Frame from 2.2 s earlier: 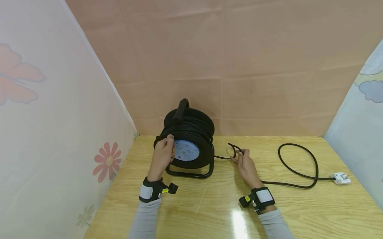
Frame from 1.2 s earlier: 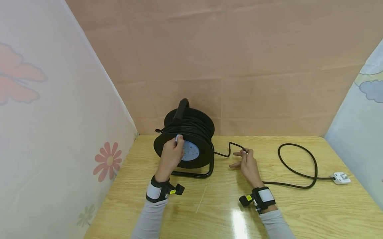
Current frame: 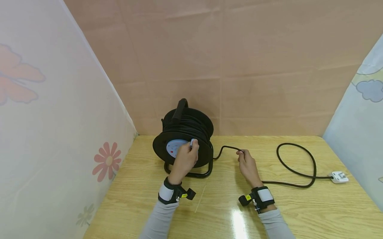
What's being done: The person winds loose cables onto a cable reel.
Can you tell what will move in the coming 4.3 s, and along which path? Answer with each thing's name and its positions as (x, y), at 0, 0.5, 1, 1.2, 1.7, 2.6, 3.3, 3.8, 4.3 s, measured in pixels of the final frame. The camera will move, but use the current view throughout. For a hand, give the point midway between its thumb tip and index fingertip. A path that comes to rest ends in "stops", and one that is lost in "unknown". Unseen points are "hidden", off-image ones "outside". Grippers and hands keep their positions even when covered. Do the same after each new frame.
black cable with white plug: (285, 183) (285, 183) (285, 183) (285, 183) (285, 183) (283, 181) (280, 180) stops
left hand: (199, 149) (203, 151) (204, 153) (205, 153) (209, 156) (212, 164) (211, 169) (206, 171) (204, 173)
right hand: (243, 153) (242, 154) (242, 154) (242, 154) (240, 155) (229, 162) (224, 165) stops

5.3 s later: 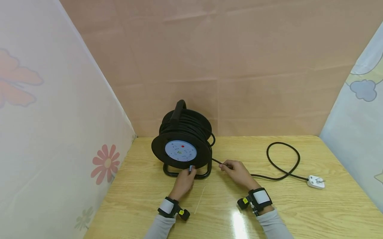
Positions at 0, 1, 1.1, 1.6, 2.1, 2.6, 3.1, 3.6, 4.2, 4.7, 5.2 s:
left hand: (197, 175) (191, 175) (191, 175) (189, 175) (188, 175) (184, 173) (180, 173) (176, 171) (171, 168) (169, 166) (168, 166)
right hand: (224, 169) (226, 170) (227, 171) (230, 171) (232, 171) (233, 172) (234, 172) (236, 172) (237, 172) (238, 171) (246, 164)

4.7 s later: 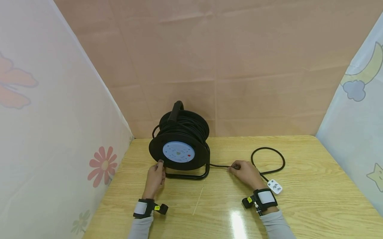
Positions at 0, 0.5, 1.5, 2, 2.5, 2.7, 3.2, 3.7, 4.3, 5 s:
black cable with white plug: (261, 173) (264, 172) (250, 156) (249, 156) (248, 156) (246, 157) (241, 157) (238, 157) stops
left hand: (164, 168) (163, 167) (160, 165) (157, 163) (155, 160) (154, 158) (155, 155) (155, 151) (158, 148) (164, 147)
right hand: (232, 172) (240, 164) (255, 159) (254, 159) (252, 159) (250, 159) (245, 159) (242, 160) (239, 160) (241, 157)

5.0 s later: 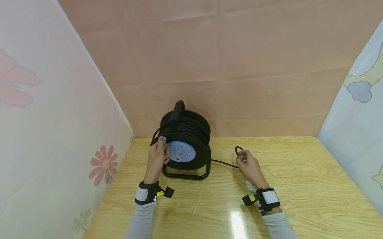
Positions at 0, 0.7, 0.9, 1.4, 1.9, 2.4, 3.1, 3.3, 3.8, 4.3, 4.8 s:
black cable with white plug: (238, 157) (242, 160) (241, 160) (239, 159) (236, 155) (233, 148) (233, 149) stops
left hand: (165, 146) (171, 145) (174, 145) (178, 146) (184, 147) (193, 149) (202, 153) (203, 154) (205, 156) (207, 159) (208, 162)

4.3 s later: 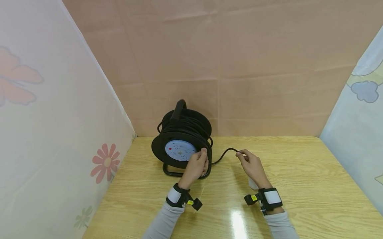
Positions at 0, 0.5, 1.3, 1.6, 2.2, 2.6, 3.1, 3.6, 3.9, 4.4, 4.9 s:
black cable with white plug: (233, 149) (233, 151) (232, 155) (232, 156) (230, 161) (230, 162) (229, 163) (228, 165) (227, 166) (226, 168) (225, 168)
left hand: (208, 158) (209, 162) (210, 166) (209, 167) (207, 170) (205, 171) (203, 173) (199, 174) (196, 175) (193, 175) (189, 175)
right hand: (240, 155) (241, 156) (237, 159) (235, 160) (231, 163) (231, 166) (230, 167) (230, 169) (227, 171) stops

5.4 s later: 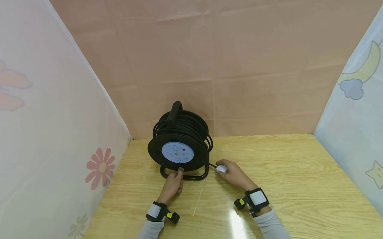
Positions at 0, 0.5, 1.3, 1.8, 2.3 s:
black cable with white plug: (220, 168) (216, 169) (211, 169) (206, 168) (203, 167)
left hand: (184, 176) (178, 175) (166, 171) (161, 169) (159, 166)
right hand: (220, 171) (216, 171) (210, 170) (205, 171) (205, 172)

